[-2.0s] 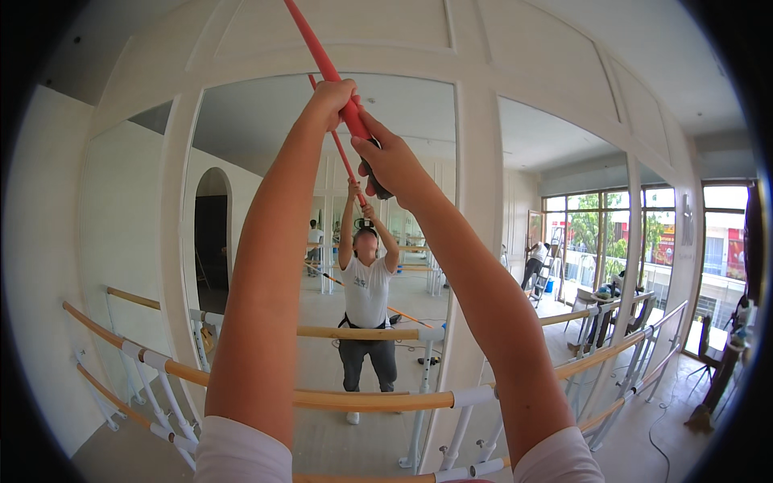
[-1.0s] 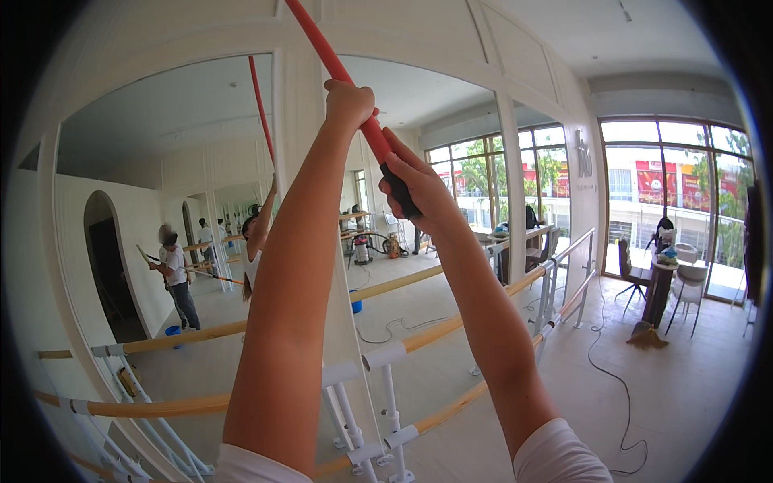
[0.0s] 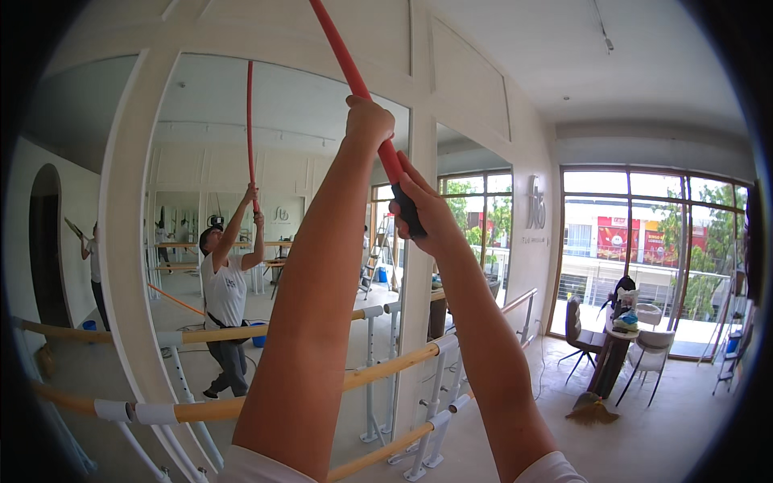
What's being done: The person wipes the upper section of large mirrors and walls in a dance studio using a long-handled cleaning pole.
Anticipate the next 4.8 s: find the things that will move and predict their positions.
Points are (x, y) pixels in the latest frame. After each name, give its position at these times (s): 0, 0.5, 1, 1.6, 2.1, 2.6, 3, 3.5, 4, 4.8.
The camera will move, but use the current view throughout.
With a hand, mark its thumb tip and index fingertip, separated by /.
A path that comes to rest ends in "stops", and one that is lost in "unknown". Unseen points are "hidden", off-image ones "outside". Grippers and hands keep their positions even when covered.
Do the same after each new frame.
red long-handled cleaning pole: (358, 86) (435, 153) (477, 171) (490, 169) (416, 136) (379, 81) (450, 125) (497, 164) (486, 156) (383, 92)
left hand: (384, 119)/(358, 111) (444, 176)/(425, 169) (478, 190)/(466, 184) (489, 186)/(478, 182) (421, 165)/(399, 152) (379, 114)/(343, 90) (452, 153)/(421, 125) (494, 189)/(476, 165) (482, 167)/(480, 168) (393, 113)/(375, 113)
right hand: (404, 174)/(398, 157) (460, 220)/(456, 207) (496, 228)/(491, 218) (488, 237)/(494, 213) (420, 250)/(430, 203) (405, 176)/(403, 145) (475, 205)/(470, 184) (508, 231)/(507, 216) (486, 236)/(491, 204) (413, 234)/(416, 180)

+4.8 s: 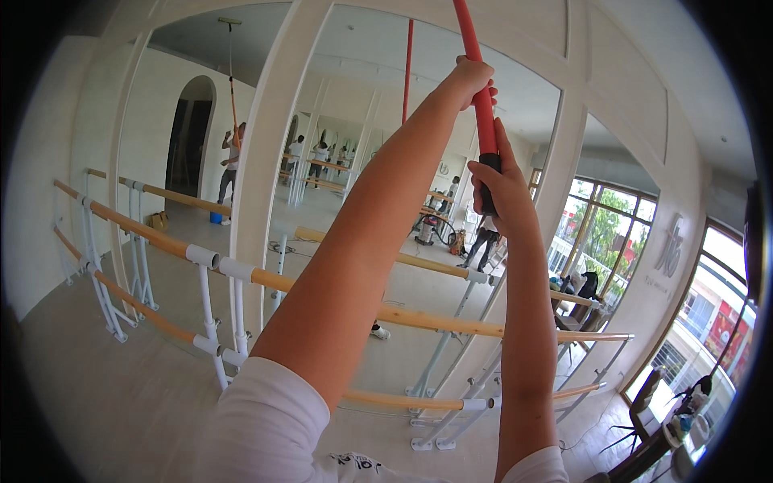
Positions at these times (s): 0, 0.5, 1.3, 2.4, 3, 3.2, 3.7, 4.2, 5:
red long-handled cleaning pole: (472, 48) (447, 87) (476, 142) (334, 133) (588, 114) (637, 173) (625, 171) (446, 82) (618, 194)
left hand: (491, 70)/(479, 69) (472, 115)/(453, 119) (498, 172)/(470, 180) (356, 251)/(330, 198) (594, 150)/(559, 111) (634, 210)/(615, 173) (619, 204)/(602, 169) (468, 126)/(434, 90) (619, 229)/(590, 191)
right hand: (468, 169)/(494, 130) (439, 333)/(473, 281) outside/(479, 451) (311, 457)/(338, 411) (621, 354)/(617, 314) (636, 368)/(634, 337) (590, 351)/(596, 318) (421, 365)/(448, 310) (579, 482)/(585, 450)

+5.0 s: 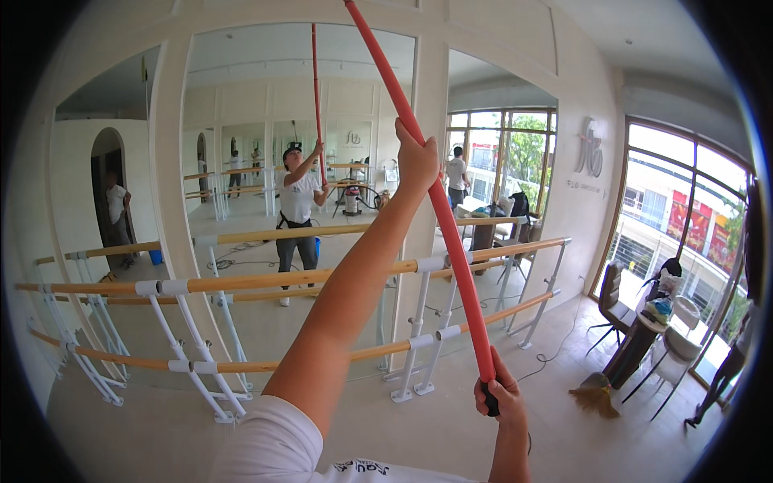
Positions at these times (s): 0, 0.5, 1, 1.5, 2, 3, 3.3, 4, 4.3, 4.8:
red long-handled cleaning pole: (406, 114) (384, 104) (225, 141) (320, 111) (482, 147) (481, 134) (461, 148) (362, 92) (229, 89) (205, 170)
left hand: (433, 141)/(398, 120) (408, 141)/(385, 119) (255, 161)/(236, 144) (346, 135)/(311, 116) (498, 181)/(470, 158) (491, 164)/(479, 156) (472, 170)/(467, 170) (381, 110)/(379, 120) (258, 100)/(259, 108) (229, 192)/(215, 177)
right hand: (490, 381)/(489, 349) (395, 400)/(408, 362) (291, 437)/(301, 394) (442, 390)/(434, 355) (513, 396)/(513, 370) (496, 306)/(500, 279) (475, 294)/(480, 268) (369, 319)/(385, 282) (263, 309)/(277, 270) (274, 404)/(282, 366)

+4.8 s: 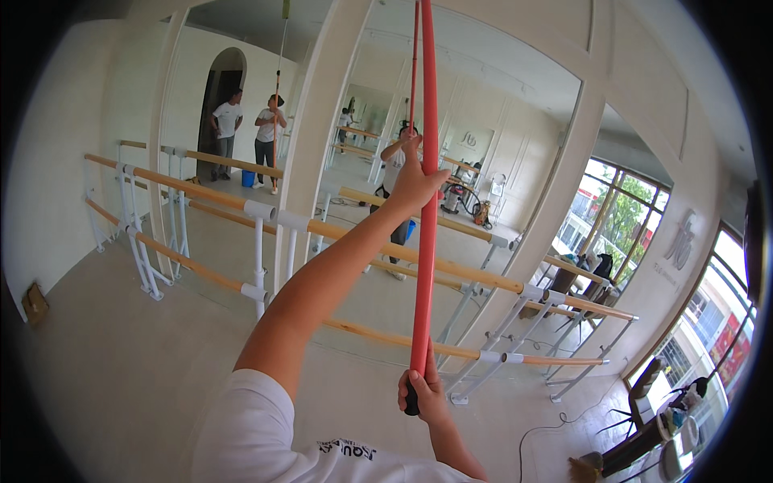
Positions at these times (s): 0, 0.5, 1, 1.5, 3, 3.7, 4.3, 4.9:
red long-handled cleaning pole: (431, 135) (572, 149) (615, 194) (516, 136) (643, 145) (608, 233) (516, 193) (465, 157)
left hand: (444, 166)/(424, 144) (582, 181)/(556, 152) (616, 228)/(602, 202) (522, 175)/(502, 147) (635, 167)/(617, 137) (605, 285)/(597, 259) (510, 230)/(511, 239) (462, 196)/(456, 191)
right hand: (408, 373)/(423, 340) (564, 408)/(564, 384) (547, 421)/(556, 403) (452, 411)/(466, 383) (638, 304)/(636, 282) (549, 407)/(555, 387) (432, 407)/(452, 380) (440, 408)/(446, 375)

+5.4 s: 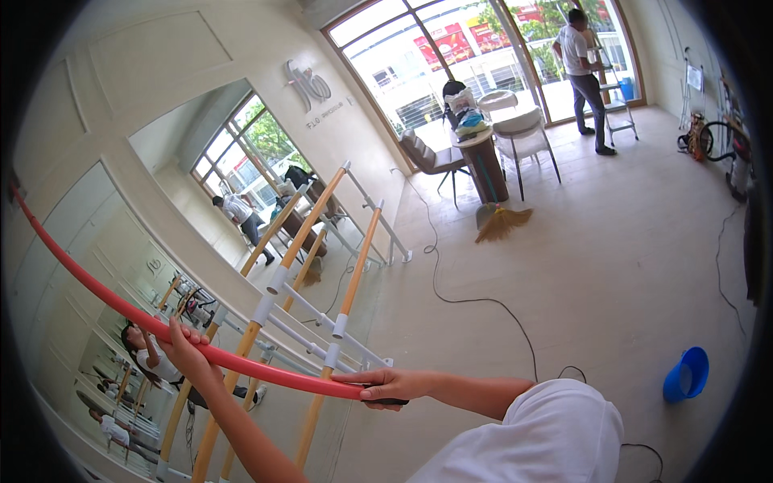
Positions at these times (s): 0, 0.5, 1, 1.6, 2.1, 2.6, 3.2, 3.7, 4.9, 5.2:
red long-handled cleaning pole: (126, 309) (186, 250) (207, 222) (192, 147) (232, 190) (211, 161) (205, 151) (252, 207) (221, 170) (225, 197)
left hand: (169, 318)/(166, 315) (241, 262)/(224, 263) (281, 260)/(268, 256) (207, 159)/(186, 162) (288, 212)/(265, 213) (238, 181)/(214, 179) (231, 176)/(205, 172) (340, 249)/(312, 248) (253, 191)/(228, 189) (347, 240)/(320, 244)
right hand: (361, 393)/(333, 377) (377, 343)/(356, 324) (361, 338)/(347, 322) (295, 234)/(280, 217) (364, 258)/(352, 268) (291, 217)/(279, 225) (293, 219)/(280, 235) (404, 283)/(396, 299) (309, 228)/(303, 246) (387, 267)/(385, 284)

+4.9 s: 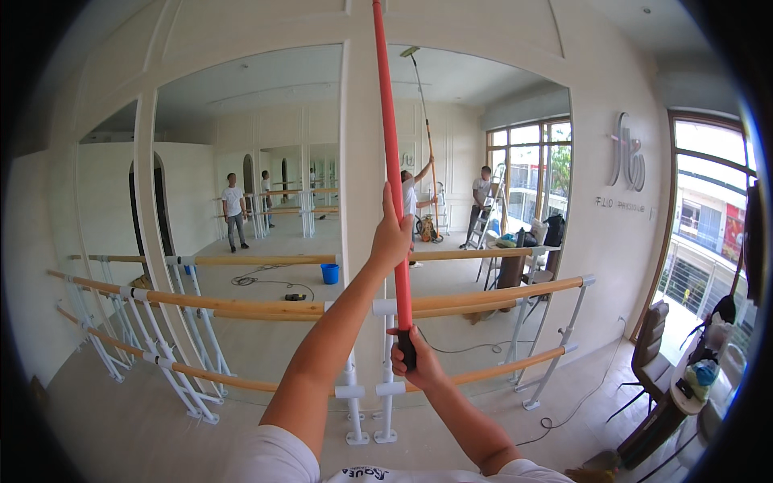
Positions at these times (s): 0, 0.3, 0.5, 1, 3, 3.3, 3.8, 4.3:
red long-handled cleaning pole: (393, 159) (399, 191) (409, 175) (409, 93) (597, 127) (610, 132) (624, 138) (598, 129)
left hand: (411, 221)/(384, 189) (437, 383)/(412, 352) (433, 248)/(406, 214) (434, 131)/(406, 105) (599, 144)/(584, 124) (612, 148)/(598, 128) (625, 154)/(610, 134) (597, 134)/(594, 135)
right hand: (417, 331)/(390, 335) (437, 439)/(415, 443) (439, 345)/(415, 351) (442, 242)/(416, 244) (611, 191)/(608, 175) (624, 194)/(621, 178) (632, 197)/(631, 184) (598, 191)/(598, 169)

